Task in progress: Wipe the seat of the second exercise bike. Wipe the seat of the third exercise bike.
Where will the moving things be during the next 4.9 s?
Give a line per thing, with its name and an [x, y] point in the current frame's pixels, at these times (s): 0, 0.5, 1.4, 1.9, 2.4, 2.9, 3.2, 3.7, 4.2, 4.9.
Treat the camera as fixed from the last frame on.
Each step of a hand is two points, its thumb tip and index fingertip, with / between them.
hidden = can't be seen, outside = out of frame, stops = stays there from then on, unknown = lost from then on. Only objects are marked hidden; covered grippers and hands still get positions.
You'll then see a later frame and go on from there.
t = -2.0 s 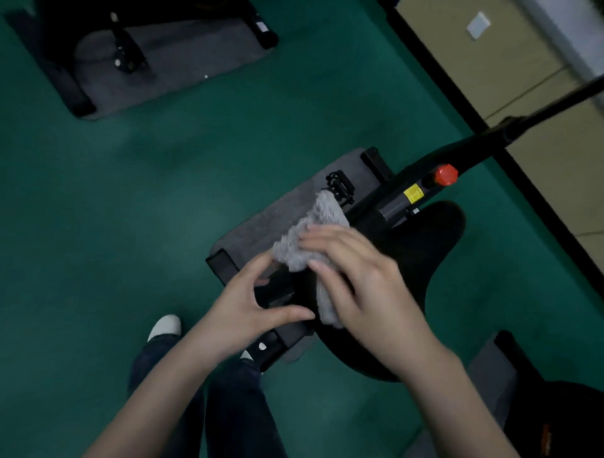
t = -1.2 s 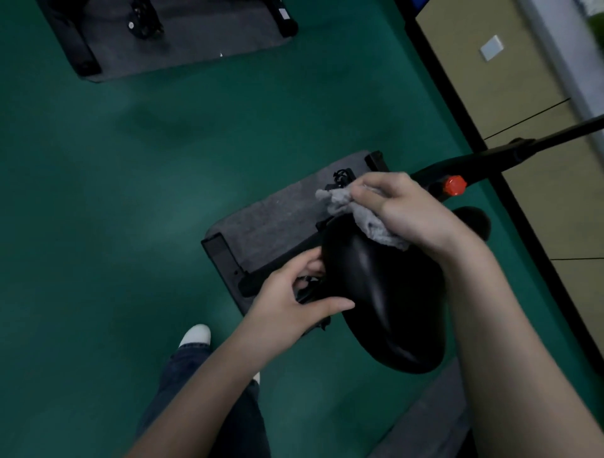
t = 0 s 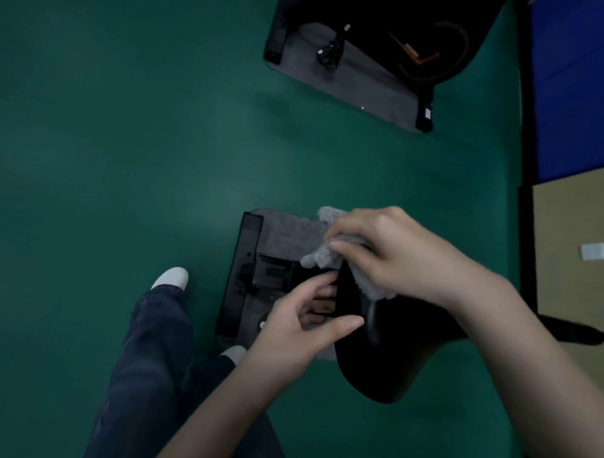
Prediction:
gray towel: [346, 253] [340, 269] [328, 302] [400, 217] [437, 276] outside outside outside hidden hidden
left hand: [364, 324]/[349, 275] [362, 329]/[349, 290] [356, 371]/[348, 331] [359, 359]/[356, 313] [357, 357]/[356, 312] [323, 384]/[322, 323] [288, 402]/[315, 341] outside unknown
right hand: [329, 240]/[325, 245] [336, 271]/[334, 275] [331, 318]/[334, 325] [389, 190]/[381, 202] [454, 261]/[440, 257] outside/[467, 448] outside outside unknown

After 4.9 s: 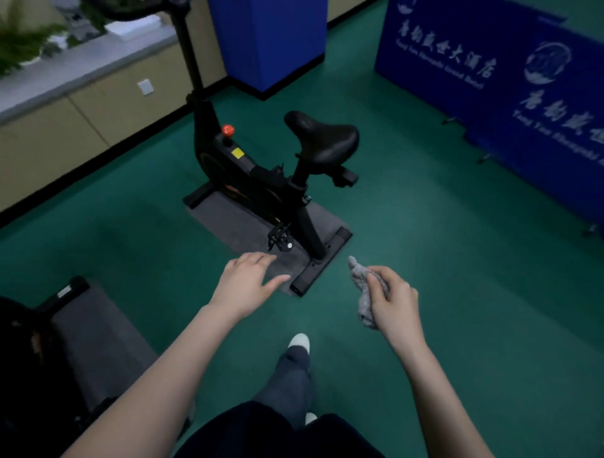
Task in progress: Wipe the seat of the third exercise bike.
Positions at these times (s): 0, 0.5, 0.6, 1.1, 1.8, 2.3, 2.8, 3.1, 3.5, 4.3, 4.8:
gray towel: [364, 291] [359, 194] [359, 186] [384, 154] [390, 121] [351, 109] [299, 118] [286, 121] [284, 122] [307, 116] [325, 126]
left hand: [287, 274]/[275, 252] [312, 191]/[300, 184] [310, 184]/[299, 179] [325, 165]/[308, 164] [332, 144]/[310, 147] [309, 136]/[292, 143] [313, 137]/[298, 149] [316, 135]/[301, 148] [315, 136]/[301, 148] [343, 142]/[302, 147] [347, 146]/[303, 144]
right hand: [369, 276]/[360, 274] [362, 182]/[354, 184] [361, 175]/[353, 177] [383, 145]/[377, 146] [386, 111]/[381, 115] [347, 101]/[343, 105] [307, 121]/[299, 121] [298, 124]/[291, 125] [288, 125]/[293, 127] [305, 110]/[298, 114] [320, 120]/[319, 127]

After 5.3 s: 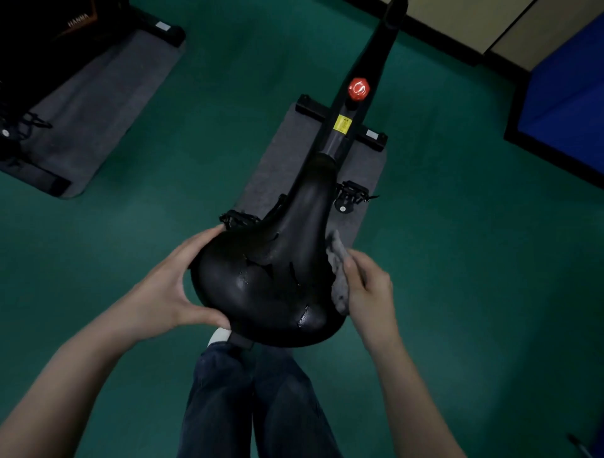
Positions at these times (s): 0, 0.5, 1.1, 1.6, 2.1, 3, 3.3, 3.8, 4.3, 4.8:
gray towel: [338, 272] [341, 275] [349, 308] [330, 330] [290, 296] [280, 264] [282, 234] [260, 257] [233, 250] [219, 233]
left hand: [233, 331]/[230, 225] [229, 332]/[230, 228] [230, 332]/[230, 228] [216, 333]/[227, 231] [211, 329]/[222, 230] [211, 327]/[222, 225] [213, 329]/[219, 225] [217, 330]/[213, 227] [220, 324]/[214, 225] [214, 327]/[194, 233]
right hand: [342, 258]/[330, 250] [347, 264]/[335, 254] [354, 302]/[344, 289] [334, 331]/[338, 310] [287, 308]/[285, 283] [274, 269]/[273, 252] [278, 237]/[275, 221] [253, 256]/[252, 240] [227, 253]/[223, 241] [213, 237]/[204, 234]

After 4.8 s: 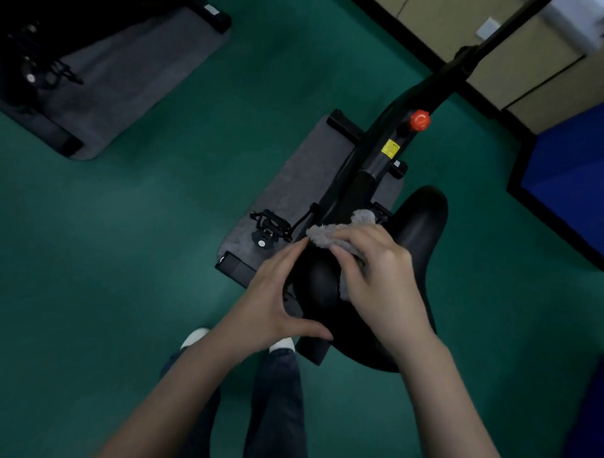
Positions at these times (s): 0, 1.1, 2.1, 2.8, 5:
gray towel: [343, 244] [323, 289] [320, 321] [311, 312] hidden
left hand: [337, 341]/[315, 237] [349, 351]/[305, 295] [366, 360]/[330, 326] [406, 362]/[360, 339] [339, 334]/[311, 279]
right hand: [335, 246]/[327, 241] [327, 299]/[314, 297] [320, 338]/[319, 335] [296, 326]/[298, 326] unknown

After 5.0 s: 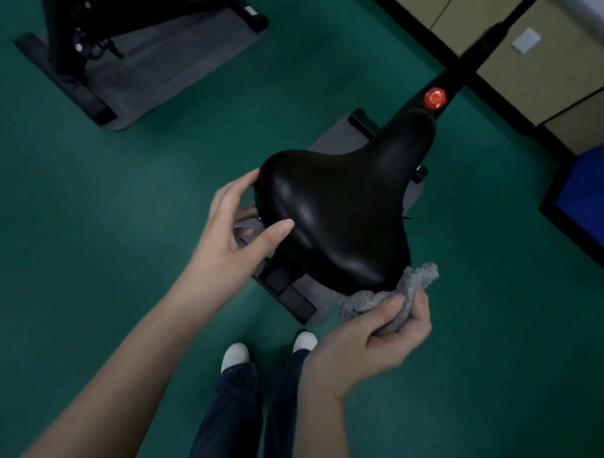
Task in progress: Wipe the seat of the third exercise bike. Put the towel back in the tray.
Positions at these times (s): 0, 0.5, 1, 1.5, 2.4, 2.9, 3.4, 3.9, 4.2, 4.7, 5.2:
gray towel: hidden hidden [357, 303] [554, 361] outside outside outside outside outside outside outside
left hand: [287, 223]/[266, 168] [277, 217]/[264, 166] [278, 207]/[262, 163] [319, 258]/[319, 215] outside outside outside outside outside outside outside

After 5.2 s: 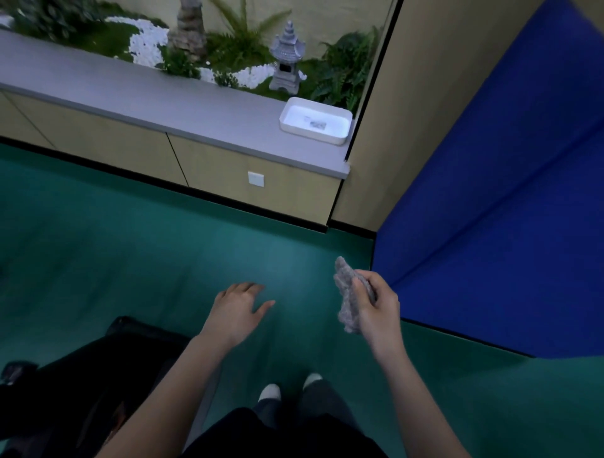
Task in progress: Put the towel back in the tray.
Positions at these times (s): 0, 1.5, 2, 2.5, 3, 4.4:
gray towel: [350, 295] [306, 86] [314, 53] [320, 41] [316, 27] [309, 18]
left hand: [271, 299]/[262, 282] [264, 93]/[261, 96] [295, 64]/[297, 72] [316, 31]/[322, 44] [313, 18]/[310, 25] [304, 3]/[313, 19]
right hand: [355, 280]/[347, 277] [315, 78]/[309, 77] [326, 47]/[321, 44] [330, 36]/[325, 33] [331, 20]/[327, 19] [317, 4]/[312, 4]

